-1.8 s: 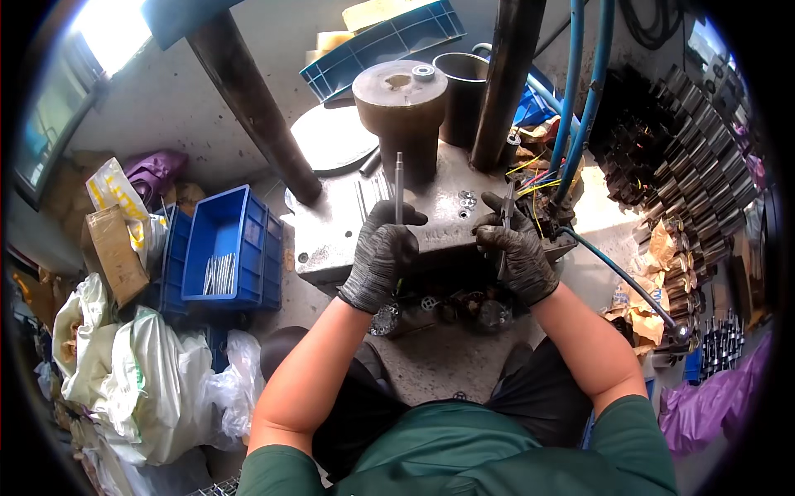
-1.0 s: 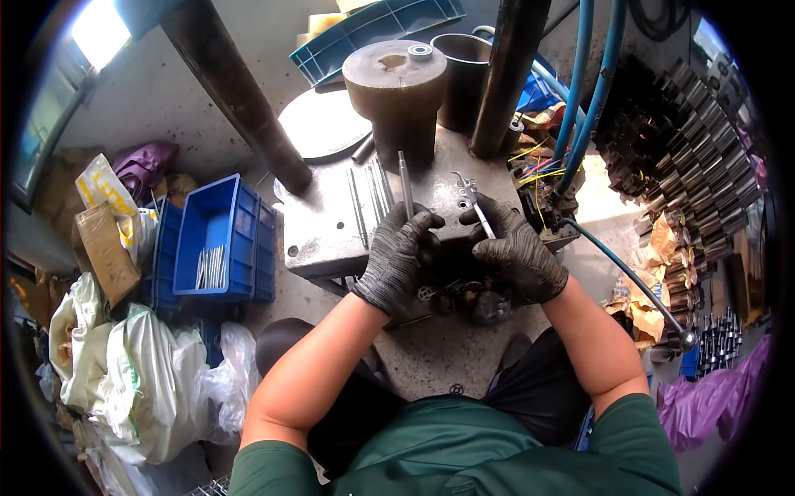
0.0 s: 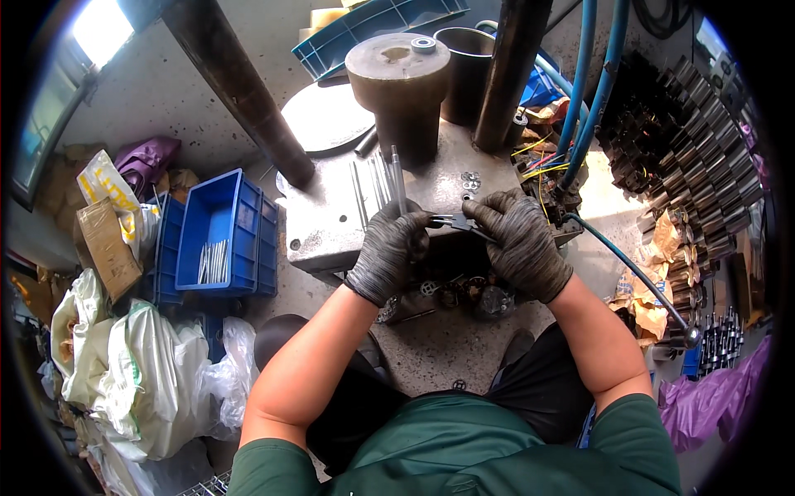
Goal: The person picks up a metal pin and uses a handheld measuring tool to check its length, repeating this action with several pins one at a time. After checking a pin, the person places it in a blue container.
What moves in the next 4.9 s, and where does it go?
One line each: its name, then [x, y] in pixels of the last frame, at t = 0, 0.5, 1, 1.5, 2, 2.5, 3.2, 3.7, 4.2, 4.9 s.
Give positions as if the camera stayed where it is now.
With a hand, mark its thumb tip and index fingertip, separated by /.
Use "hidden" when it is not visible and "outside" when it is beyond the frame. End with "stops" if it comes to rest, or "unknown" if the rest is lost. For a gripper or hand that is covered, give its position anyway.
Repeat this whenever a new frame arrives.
metal circlip pliers: [468, 227] [511, 203] [518, 209] [484, 246] [465, 247] [476, 228] [492, 217] [495, 228] [467, 230] [501, 205]
steel pin: [402, 201] [430, 216] [433, 217] [453, 228] [436, 209] [386, 184] [406, 200] [440, 210] [398, 204] [422, 206]
left hand: [424, 215]/[421, 217] [422, 224]/[426, 222] [427, 234]/[426, 220] [436, 231]/[455, 220] [412, 226]/[433, 204] [386, 199]/[390, 168] [416, 215]/[425, 203] [454, 224]/[453, 230] [420, 217]/[416, 218] [416, 212]/[424, 197]
right hand: [484, 238]/[469, 206] [510, 214]/[502, 187] [521, 221]/[513, 193] [490, 260]/[473, 231] [468, 266]/[449, 234] [487, 238]/[478, 215] [481, 234]/[484, 220] [476, 236]/[471, 204] [484, 240]/[469, 211] [506, 216]/[495, 186]

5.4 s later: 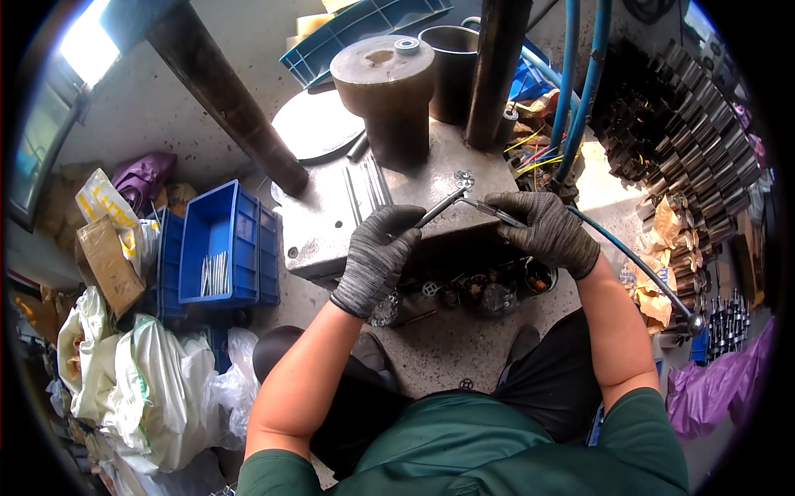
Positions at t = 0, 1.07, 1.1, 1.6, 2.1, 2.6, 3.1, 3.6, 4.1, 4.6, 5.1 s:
metal circlip pliers: [501, 216] [472, 242] [471, 241] [489, 204] [479, 203] [451, 223] [465, 234] [484, 205] [499, 185] [487, 209] [458, 227]
steel pin: [422, 222] [429, 237] [429, 236] [344, 205] [303, 207] [302, 216] stops
steel pin: [353, 203] [353, 203] [353, 203] [353, 203] [353, 203] [353, 203] [324, 209] [324, 195] [350, 202] [428, 223] [385, 212]
left hand: [417, 230]/[421, 211] [420, 228]/[439, 229] [418, 227]/[439, 229] [355, 214]/[360, 205] [306, 212]/[308, 195] [355, 216]/[345, 196] [322, 215]/[313, 187] [342, 189]/[338, 179] [363, 198]/[359, 189] [453, 229]/[451, 229] [409, 210]/[410, 213]
right hand: [502, 231]/[489, 203] [483, 263]/[464, 228] [481, 264]/[462, 229] [486, 228]/[476, 214] [494, 211]/[487, 189] [465, 227]/[458, 207] [468, 237]/[467, 228] [462, 218]/[468, 200] [477, 198]/[482, 185] [460, 229]/[466, 213] [483, 249]/[460, 206]

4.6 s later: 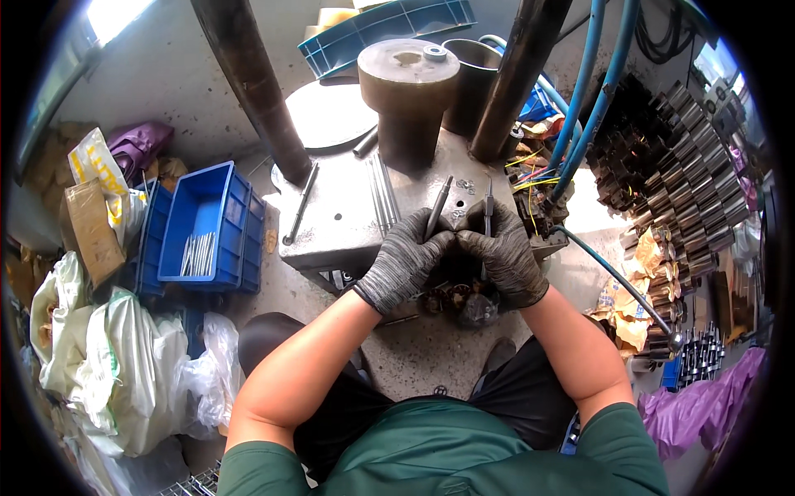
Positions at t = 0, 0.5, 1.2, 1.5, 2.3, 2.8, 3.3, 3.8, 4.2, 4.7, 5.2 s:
metal circlip pliers: [488, 218] [459, 232] [464, 230] [494, 214] [478, 245] [464, 257] [455, 254] [463, 247] [458, 245] [504, 199] [496, 223]
steel pin: [431, 224] [391, 208] [403, 212] [416, 223] [438, 235] [438, 237] [431, 217] [394, 193] [384, 185] [403, 199] [453, 212]
left hand: [453, 234]/[450, 234] [412, 211]/[412, 214] [410, 220]/[419, 220] [412, 231]/[420, 223] [421, 236]/[433, 228] [420, 249]/[439, 234] [407, 239]/[427, 216] [389, 210]/[397, 188] [381, 210]/[391, 184] [417, 224]/[420, 207] [460, 235]/[459, 230]
right hand: [461, 235]/[467, 220] [479, 256]/[463, 212] [486, 247]/[466, 210] [494, 231]/[486, 200] [491, 263]/[473, 232] [473, 273]/[453, 246] [461, 280]/[441, 240] [473, 251]/[465, 226] [469, 246]/[466, 230] [478, 209]/[488, 206] [473, 236]/[477, 229]

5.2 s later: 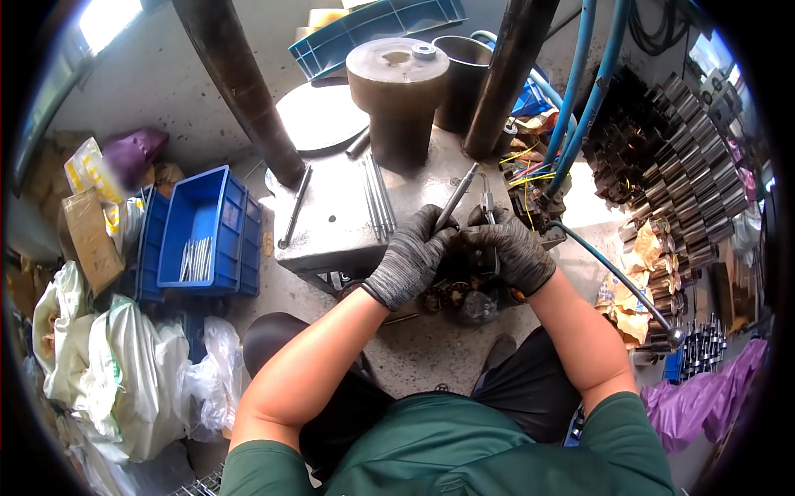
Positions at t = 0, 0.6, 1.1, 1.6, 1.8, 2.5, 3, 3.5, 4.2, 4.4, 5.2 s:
metal circlip pliers: [491, 221] [488, 229] [488, 226] [479, 191] [484, 181] [450, 226] [451, 228] [450, 229] [449, 230] [458, 228] [498, 212]
steel pin: [447, 211] [453, 227] [451, 224] [433, 208] [411, 196] [384, 202] [386, 197] [388, 198] [389, 199] [396, 196] [416, 212]
left hand: [455, 234]/[454, 229] [453, 245]/[453, 232] [452, 241]/[449, 234] [434, 224]/[433, 223] [427, 218]/[431, 217] [400, 217]/[396, 214] [405, 218]/[401, 218] [405, 218]/[402, 222] [406, 220]/[403, 224] [408, 215]/[415, 217] [412, 223]/[412, 212]
right hand: [468, 234]/[472, 227] [467, 230]/[457, 231] [466, 232]/[461, 225] [471, 201]/[476, 194] [471, 192]/[479, 181] [472, 238]/[453, 206] [466, 236]/[452, 210] [466, 237]/[451, 210] [468, 237]/[452, 211] [474, 237]/[459, 208] [501, 230]/[490, 200]

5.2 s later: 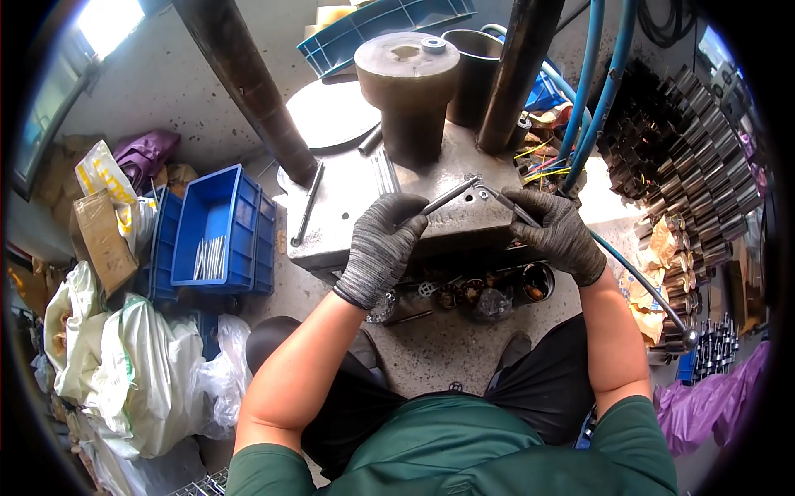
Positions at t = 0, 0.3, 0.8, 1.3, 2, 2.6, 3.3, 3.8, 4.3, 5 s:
metal circlip pliers: [513, 208] [505, 222] [487, 244] [506, 217] [493, 223] [490, 237] [526, 205] [512, 223] [509, 221] [491, 185]
steel pin: [430, 208] [433, 218] [450, 232] [401, 204] [315, 203] stops
steel pin: [381, 193] [381, 193] [381, 193] [381, 193] [381, 193] [370, 207] [358, 177] [461, 210] [463, 210] [418, 192]
left hand: [426, 220]/[425, 209] [424, 227]/[426, 211] [442, 230]/[450, 233] [410, 210]/[416, 198] [382, 217]/[375, 193] [377, 255]/[381, 238] [375, 187]/[374, 187] [475, 228]/[476, 227] [468, 232]/[466, 228] [442, 211]/[439, 210]
right hand: [516, 227]/[505, 196] [510, 240]/[496, 211] [501, 260]/[484, 232] [506, 247]/[491, 216] [497, 231]/[492, 208] [492, 235]/[495, 227] [500, 209]/[507, 202] [487, 234]/[490, 222] [488, 229]/[489, 217] [482, 199]/[489, 189]

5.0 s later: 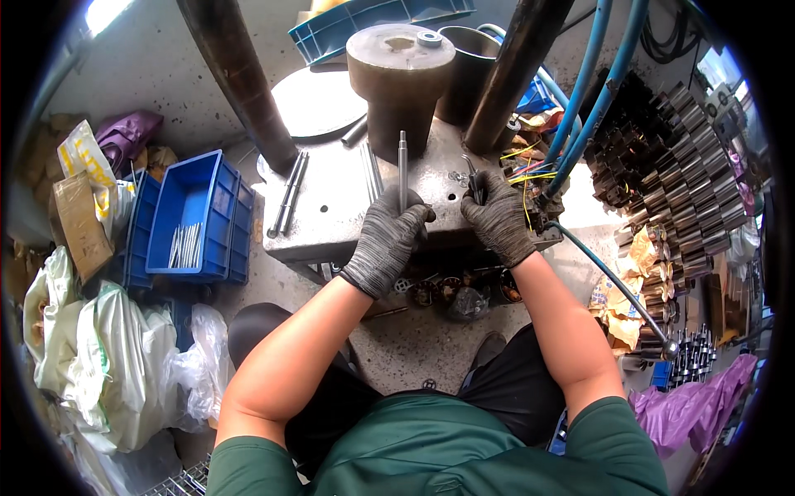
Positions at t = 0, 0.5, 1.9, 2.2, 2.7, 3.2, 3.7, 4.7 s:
metal circlip pliers: [476, 185] [496, 197] [493, 201] [507, 220] [478, 242] [465, 254] [453, 262] [461, 241]
steel pin: [402, 188] [373, 193] [408, 204] [423, 215] [437, 231] [440, 229] [418, 207] [395, 195]
left hand: [424, 209]/[421, 208] [397, 204]/[391, 205] [399, 217]/[404, 212] [410, 227]/[411, 214] [421, 232]/[431, 224] [416, 237]/[439, 223] [392, 213]/[422, 205] [398, 224]/[409, 201]
right hand: [465, 198]/[473, 189] [495, 194]/[485, 181] [488, 220]/[485, 185] [500, 239]/[487, 205] [489, 264]/[467, 229] [475, 276]/[450, 242] [449, 288]/[438, 267] [465, 238]/[469, 227]

